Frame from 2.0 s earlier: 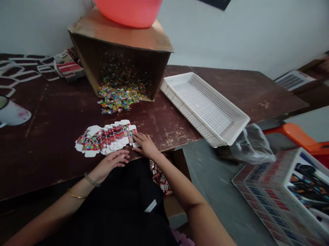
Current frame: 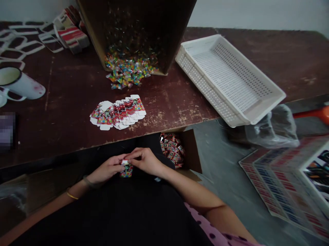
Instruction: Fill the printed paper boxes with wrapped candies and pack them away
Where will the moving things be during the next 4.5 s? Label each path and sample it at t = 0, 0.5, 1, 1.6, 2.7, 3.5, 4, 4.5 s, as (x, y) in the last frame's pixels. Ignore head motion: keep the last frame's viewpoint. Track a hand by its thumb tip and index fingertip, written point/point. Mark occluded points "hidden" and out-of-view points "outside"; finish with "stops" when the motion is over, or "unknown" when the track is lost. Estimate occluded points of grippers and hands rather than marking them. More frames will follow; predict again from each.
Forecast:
printed paper candy box: (126, 169) (117, 147) (110, 128) (135, 136) (135, 141) hidden hidden hidden
printed paper candy box: hidden hidden hidden hidden (138, 102) (136, 103) (133, 140) (138, 149)
wrapped colorful candy: hidden hidden (164, 84) (168, 89) stops
wrapped colorful candy: hidden hidden (154, 81) (158, 88) stops
right hand: (128, 161)/(123, 161) (145, 82)/(142, 79) (151, 86)/(149, 80) (144, 130)/(142, 129) (140, 132)/(135, 132) (140, 113)/(135, 106) (135, 144)/(133, 138) (142, 147)/(141, 147)

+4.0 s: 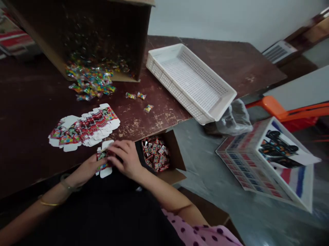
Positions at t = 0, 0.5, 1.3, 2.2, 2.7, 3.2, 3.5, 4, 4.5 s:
printed paper candy box: (104, 159) (108, 169) (94, 196) (106, 165) (111, 151) (106, 159) (111, 157) (107, 160) hidden
wrapped colorful candy: (149, 109) (149, 109) (149, 109) (143, 110) (121, 132) hidden hidden hidden hidden
left hand: (112, 157)/(114, 152) (119, 170)/(114, 169) (96, 183)/(99, 177) unknown
right hand: (107, 163)/(104, 156) (114, 166)/(112, 166) (97, 187)/(95, 187) (131, 123)/(133, 113) (116, 141)/(112, 125) (113, 150)/(109, 149) (112, 153)/(107, 149) (115, 153)/(108, 147) (114, 126)/(107, 117)

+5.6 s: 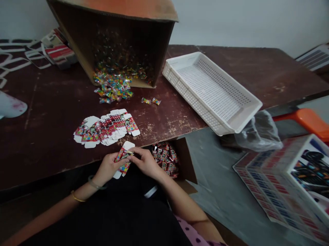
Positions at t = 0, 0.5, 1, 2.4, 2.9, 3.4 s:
printed paper candy box: (123, 160) (118, 187) (109, 190) (103, 191) (129, 171) (152, 153)
left hand: (128, 159)/(127, 158) (115, 187)/(119, 181) (106, 177)/(112, 167) (101, 192)/(107, 182) unknown
right hand: (128, 158)/(127, 152) (121, 180)/(118, 176) (107, 179)/(103, 176) (164, 147)/(161, 143) unknown

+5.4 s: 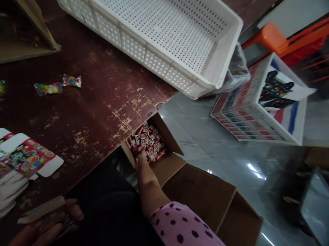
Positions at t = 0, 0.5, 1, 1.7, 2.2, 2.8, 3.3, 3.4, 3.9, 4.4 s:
printed paper candy box: hidden (112, 224) outside outside outside outside outside outside outside outside
printed paper candy box: hidden (140, 190) outside outside outside hidden hidden hidden hidden hidden
wrapped colorful candy: (72, 81) (72, 81) (72, 81) (72, 81) (72, 81) (72, 81) (107, 147) (104, 159) (14, 221) hidden

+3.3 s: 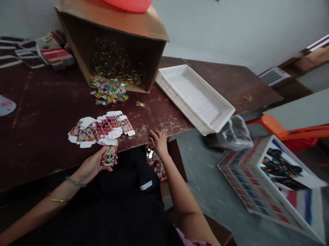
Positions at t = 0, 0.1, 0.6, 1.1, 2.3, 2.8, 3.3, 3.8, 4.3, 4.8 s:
printed paper candy box: (109, 154) (116, 157) (116, 171) (106, 158) (117, 164) hidden hidden hidden hidden hidden
printed paper candy box: (126, 126) (126, 126) (126, 126) (126, 126) (126, 126) (127, 125) (112, 138) (100, 164) (109, 168) (112, 191)
wrapped colorful candy: (151, 139) (150, 143) (119, 144) hidden hidden hidden hidden hidden hidden hidden
left hand: (111, 149)/(117, 151) (115, 150)/(122, 154) (116, 158)/(121, 167) unknown
right hand: (151, 137)/(151, 131) (151, 145)/(149, 142) (119, 149)/(121, 150) (114, 148)/(113, 148) (132, 154)/(127, 150) (128, 135)/(127, 126) (123, 149)/(119, 145) (99, 157)/(102, 154) (111, 159)/(112, 158) (118, 178)/(118, 175)

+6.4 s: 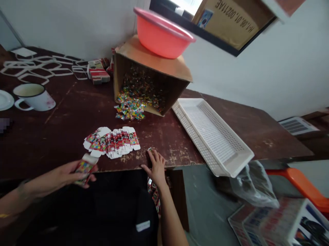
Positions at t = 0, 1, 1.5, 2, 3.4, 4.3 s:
printed paper candy box: (85, 169) (113, 185) (116, 185) (114, 185) hidden hidden
printed paper candy box: hidden hidden hidden (135, 141) hidden (119, 175)
wrapped colorful candy: (151, 150) (122, 171) hidden hidden hidden hidden
left hand: (86, 175)/(93, 167) (117, 168)/(119, 187) (121, 176)/(124, 182) (117, 180)/(124, 179) (119, 161)/(126, 154) (127, 185)/(121, 186)
right hand: (143, 165)/(148, 151) (123, 174)/(121, 167) (122, 178)/(120, 173) (121, 175)/(119, 171) (149, 147)/(147, 144) (120, 179)/(120, 178)

